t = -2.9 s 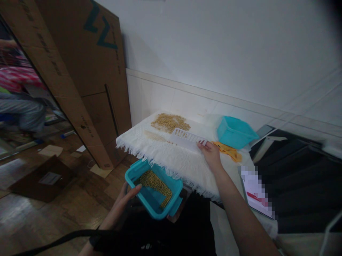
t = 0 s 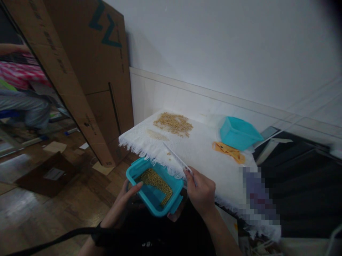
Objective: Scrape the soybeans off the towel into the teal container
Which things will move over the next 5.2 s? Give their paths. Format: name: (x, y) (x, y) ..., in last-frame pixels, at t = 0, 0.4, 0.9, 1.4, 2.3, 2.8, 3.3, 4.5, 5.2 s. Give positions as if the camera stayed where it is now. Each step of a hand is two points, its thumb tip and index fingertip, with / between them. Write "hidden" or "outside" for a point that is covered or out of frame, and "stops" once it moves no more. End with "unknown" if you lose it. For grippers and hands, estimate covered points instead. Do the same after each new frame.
white slotted plastic scraper: (177, 157) (176, 170) (265, 153) (232, 137) (201, 136) (207, 134) (204, 136) (206, 139) (203, 139)
right hand: (187, 172)/(180, 168) (191, 177)/(186, 175) (269, 165)/(272, 164) (241, 144)/(240, 144) (207, 137)/(208, 138) (215, 136)/(214, 136) (211, 136)/(211, 136) (214, 140)/(217, 140) (211, 141)/(214, 140)

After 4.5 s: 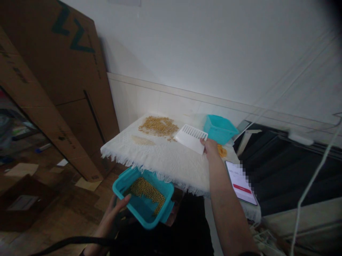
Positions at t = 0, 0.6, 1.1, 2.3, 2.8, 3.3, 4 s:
white slotted plastic scraper: (191, 139) (188, 139) hidden (181, 139) (177, 136) (178, 139) (185, 136)

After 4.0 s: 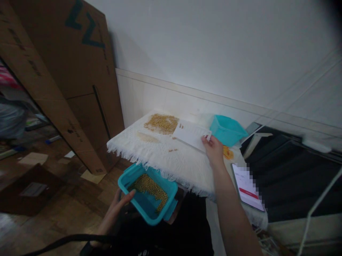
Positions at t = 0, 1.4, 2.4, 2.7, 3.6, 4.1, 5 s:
white slotted plastic scraper: (191, 135) (186, 150) (180, 154) (179, 164) (189, 132) (190, 135) (184, 141)
right hand: (200, 138)/(201, 141) (196, 155)/(197, 161) (191, 160)/(190, 161) (190, 169)/(185, 168) (199, 136)/(199, 139) (198, 137)/(201, 143) (195, 141)/(196, 143)

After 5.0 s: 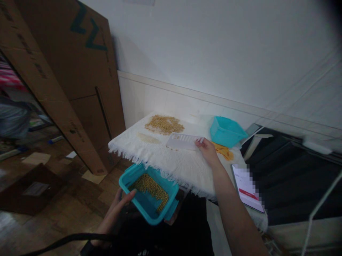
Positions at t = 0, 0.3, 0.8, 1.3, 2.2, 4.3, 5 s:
teal plastic container with side latches: (149, 193) (149, 193) (149, 193) (149, 193) (147, 192) (148, 202) hidden
white slotted plastic scraper: (184, 142) (184, 140) (181, 144) (188, 146) (177, 161) (180, 132) (192, 133)
left hand: (138, 187)/(131, 180) (137, 187)/(130, 180) (137, 187)/(130, 180) (137, 187)/(130, 180) (136, 187)/(129, 179) (133, 191)/(131, 187) unknown
right hand: (195, 142)/(196, 144) (194, 141)/(195, 142) (192, 144)/(193, 146) (197, 149)/(198, 153) (184, 170)/(179, 166) (188, 132)/(189, 134) (201, 132)/(201, 135)

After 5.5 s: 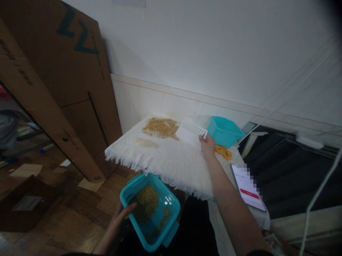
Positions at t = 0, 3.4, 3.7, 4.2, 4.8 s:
white slotted plastic scraper: (191, 134) (187, 140) (184, 139) (186, 148) (187, 150)
right hand: (199, 134)/(200, 137) (195, 139)/(197, 141) (192, 140)/(194, 140) (193, 153)/(192, 154) (196, 154)/(193, 151)

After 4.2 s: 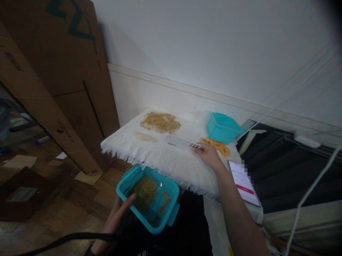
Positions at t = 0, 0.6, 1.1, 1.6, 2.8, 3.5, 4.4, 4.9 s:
white slotted plastic scraper: (184, 144) (185, 145) (183, 143) (177, 165) (186, 134) (184, 135) stops
right hand: (192, 148)/(190, 149) (195, 149)/(191, 147) (192, 148)/(189, 147) (193, 168)/(182, 163) (194, 139)/(194, 141) (192, 140)/(194, 144) (191, 142)/(189, 142) (192, 140)/(191, 142)

